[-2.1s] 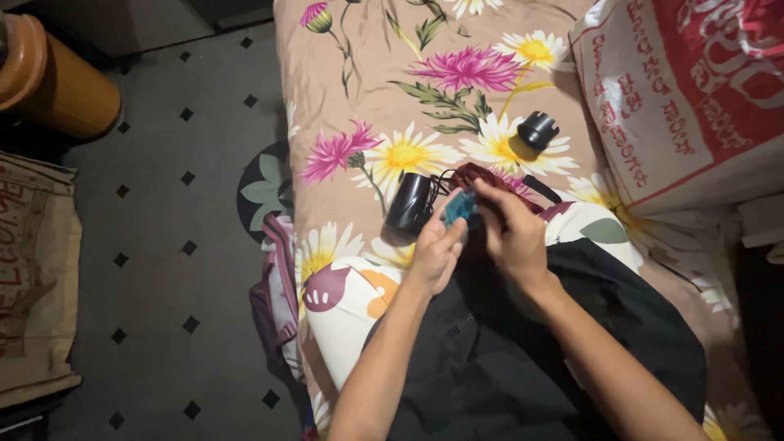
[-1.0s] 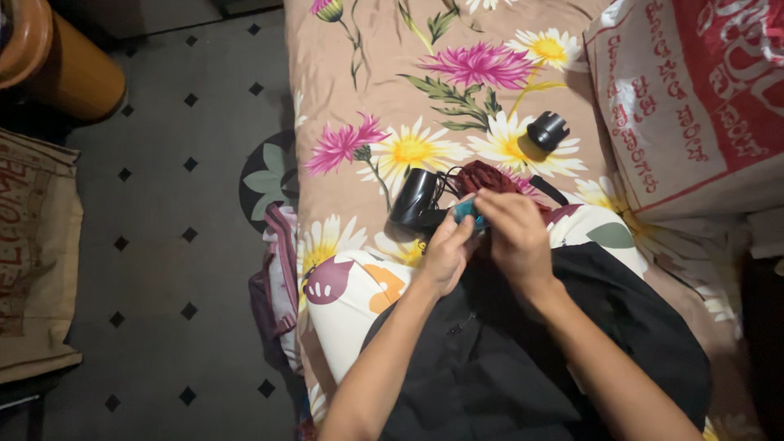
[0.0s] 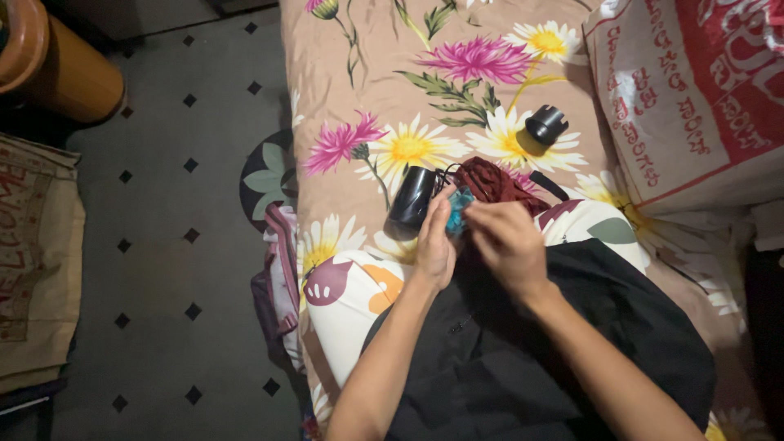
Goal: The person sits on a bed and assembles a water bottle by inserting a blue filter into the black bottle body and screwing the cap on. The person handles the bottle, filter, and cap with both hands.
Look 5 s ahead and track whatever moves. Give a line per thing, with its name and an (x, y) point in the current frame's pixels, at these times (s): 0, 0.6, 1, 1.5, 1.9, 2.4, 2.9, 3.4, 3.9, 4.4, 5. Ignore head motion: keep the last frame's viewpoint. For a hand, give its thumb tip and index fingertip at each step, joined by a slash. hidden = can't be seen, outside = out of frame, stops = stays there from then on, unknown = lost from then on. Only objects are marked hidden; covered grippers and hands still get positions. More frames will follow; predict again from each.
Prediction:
small blue filter in clear plastic wrap: (459, 211) (466, 216) (468, 214) (452, 207) (445, 208) (449, 210) (438, 220) (440, 232) (432, 221) (428, 222) (428, 233)
left hand: (440, 204)/(454, 188) (447, 205)/(463, 188) (446, 206)/(466, 189) (427, 200)/(450, 182) (436, 203)/(447, 186) (439, 204)/(451, 188) (406, 200)/(429, 202) (429, 202)/(441, 208) (403, 204)/(430, 208) (385, 201)/(425, 204) (420, 218)/(429, 210)
right hand: (476, 230)/(472, 211) (487, 205)/(485, 186) (491, 204)/(489, 185) (469, 234)/(465, 215) (465, 233)/(463, 216) (476, 217)/(473, 202) (453, 238)/(460, 211) (458, 237)/(443, 220) (450, 258)/(429, 239) (451, 244)/(437, 225) (450, 245)/(437, 227)

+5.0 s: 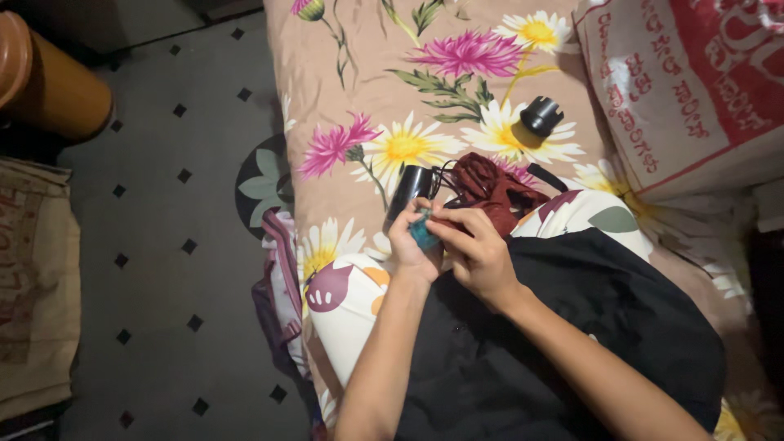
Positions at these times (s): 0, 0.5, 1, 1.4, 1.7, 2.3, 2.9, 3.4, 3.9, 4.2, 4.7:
left hand: (416, 214)/(425, 206) (419, 218)/(431, 208) (418, 220)/(426, 193) (410, 230)/(432, 180) (409, 195)/(445, 191) (410, 200)/(450, 204) (399, 198)/(442, 198) (397, 205)/(441, 198) (391, 202)/(438, 195) (387, 204)/(426, 198) (405, 201)/(427, 197)
right hand: (448, 241)/(434, 223) (458, 223)/(446, 204) (448, 243)/(433, 228) (454, 241)/(435, 212) (457, 224)/(447, 208) (450, 246)/(435, 229) (450, 241)/(435, 227) (452, 233)/(444, 220) (452, 235)/(447, 216) (453, 235)/(448, 215) (440, 248)/(434, 235)

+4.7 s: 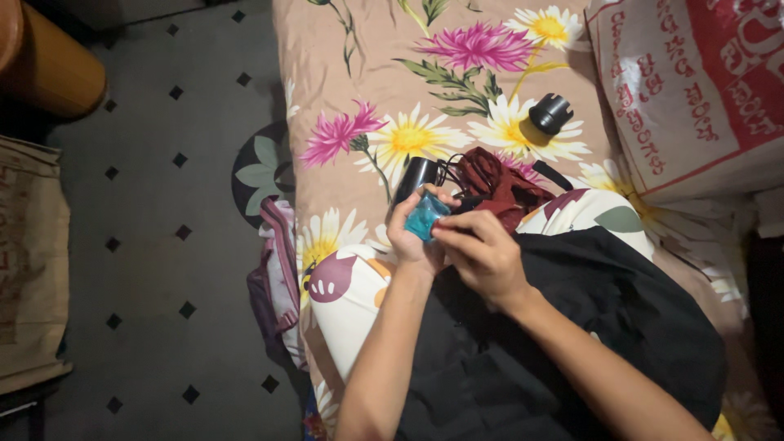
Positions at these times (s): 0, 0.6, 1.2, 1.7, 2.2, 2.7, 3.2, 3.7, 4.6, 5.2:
small blue filter in clear plastic wrap: (426, 217) (434, 222) (434, 218) (435, 231) (432, 218) (433, 214) (436, 219) (429, 215) (428, 215) (429, 222)
left hand: (410, 196)/(431, 192) (416, 197)/(441, 195) (422, 193)/(432, 202) (432, 188)/(430, 196) (421, 191)/(421, 192) (427, 194)/(423, 191) (425, 197)/(424, 189) (403, 185)/(427, 189) (404, 193)/(439, 193) (391, 198)/(441, 193)
right hand: (445, 243)/(440, 230) (461, 222)/(453, 199) (458, 239)/(446, 216) (450, 231)/(437, 216) (457, 227)/(450, 210) (446, 230)/(440, 216) (459, 223)/(451, 204) (451, 235)/(448, 218) (453, 244)/(435, 218) (443, 225)/(434, 211)

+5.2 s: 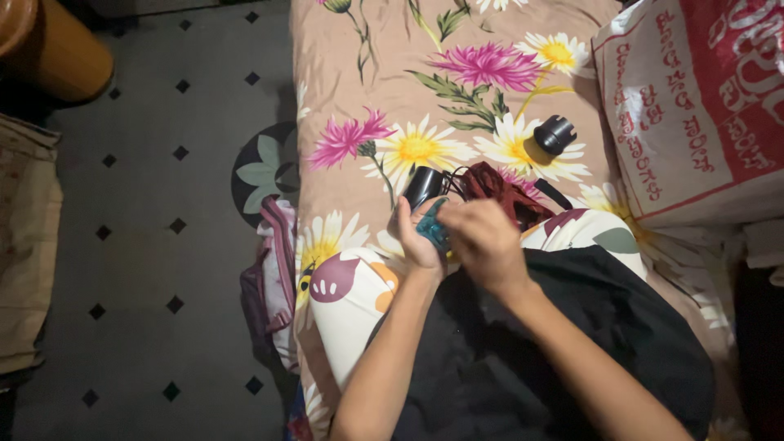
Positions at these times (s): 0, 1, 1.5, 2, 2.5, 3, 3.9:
small blue filter in clear plastic wrap: (435, 225) (442, 224) (447, 209) (442, 213) (441, 212) (443, 214) (451, 206)
left hand: (398, 200)/(447, 199) (404, 197)/(447, 196) (437, 195)/(454, 195) (435, 204)/(444, 193) (424, 196)/(449, 192) (427, 196)/(454, 198) (406, 190)/(462, 189)
right hand: (451, 229)/(444, 213) (469, 222)/(460, 205) (458, 238)/(449, 225) (466, 221)/(462, 205) (449, 236)/(447, 221) (451, 239)/(446, 231) (452, 242)/(457, 221)

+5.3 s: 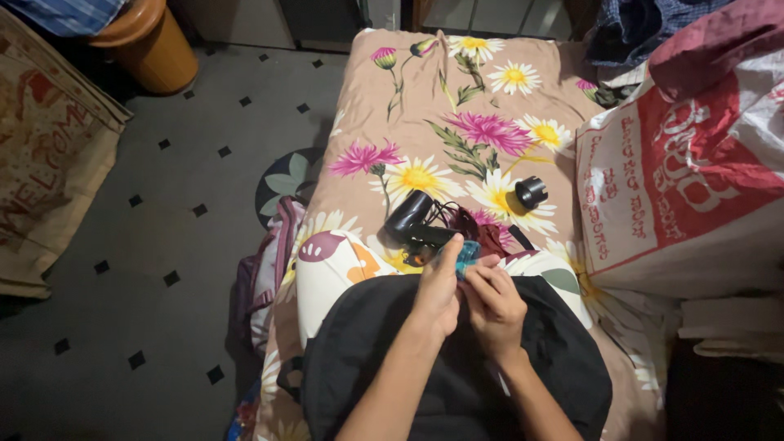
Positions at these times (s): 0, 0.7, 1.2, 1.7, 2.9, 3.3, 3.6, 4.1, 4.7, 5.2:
small blue filter in clear plastic wrap: (466, 256) (461, 251) (454, 255) (455, 249) (452, 245) (453, 224) (472, 194) (462, 189) (461, 192) (461, 196)
left hand: (456, 238)/(474, 246) (447, 237)/(463, 246) (443, 235)/(454, 238) (443, 237)/(459, 242) (447, 233)/(459, 237) (443, 209)/(456, 215) (460, 187)/(466, 189) (454, 178)/(464, 177) (449, 176)/(470, 190) (450, 179)/(472, 190)
right hand: (466, 282)/(470, 271) (459, 279)/(463, 268) (452, 278)/(457, 265) (453, 274)/(457, 263) (452, 269)/(455, 258) (454, 250)/(458, 236) (463, 220)/(470, 211) (460, 216)/(465, 205) stops

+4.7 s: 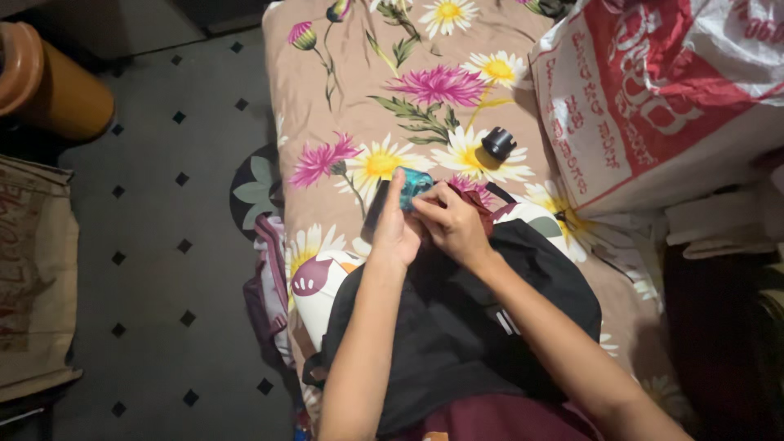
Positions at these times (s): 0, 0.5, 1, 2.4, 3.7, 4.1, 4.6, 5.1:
small blue filter in clear plastic wrap: (414, 187) (415, 191) (414, 195) (422, 212) (421, 214) (426, 214) (420, 215) (417, 234)
left hand: (397, 174)/(423, 179) (399, 176)/(426, 178) (408, 194)/(430, 189) (422, 201)/(422, 188) (396, 197)/(423, 189) (401, 199)/(423, 193) (390, 201)/(424, 193) (375, 212)/(424, 207)
right hand: (420, 217)/(416, 203) (419, 216)/(416, 205) (420, 222)/(419, 206) (459, 209)/(455, 192) (451, 212)/(447, 197) (456, 215)/(447, 197) (433, 240)/(423, 223) (441, 228)/(430, 208)

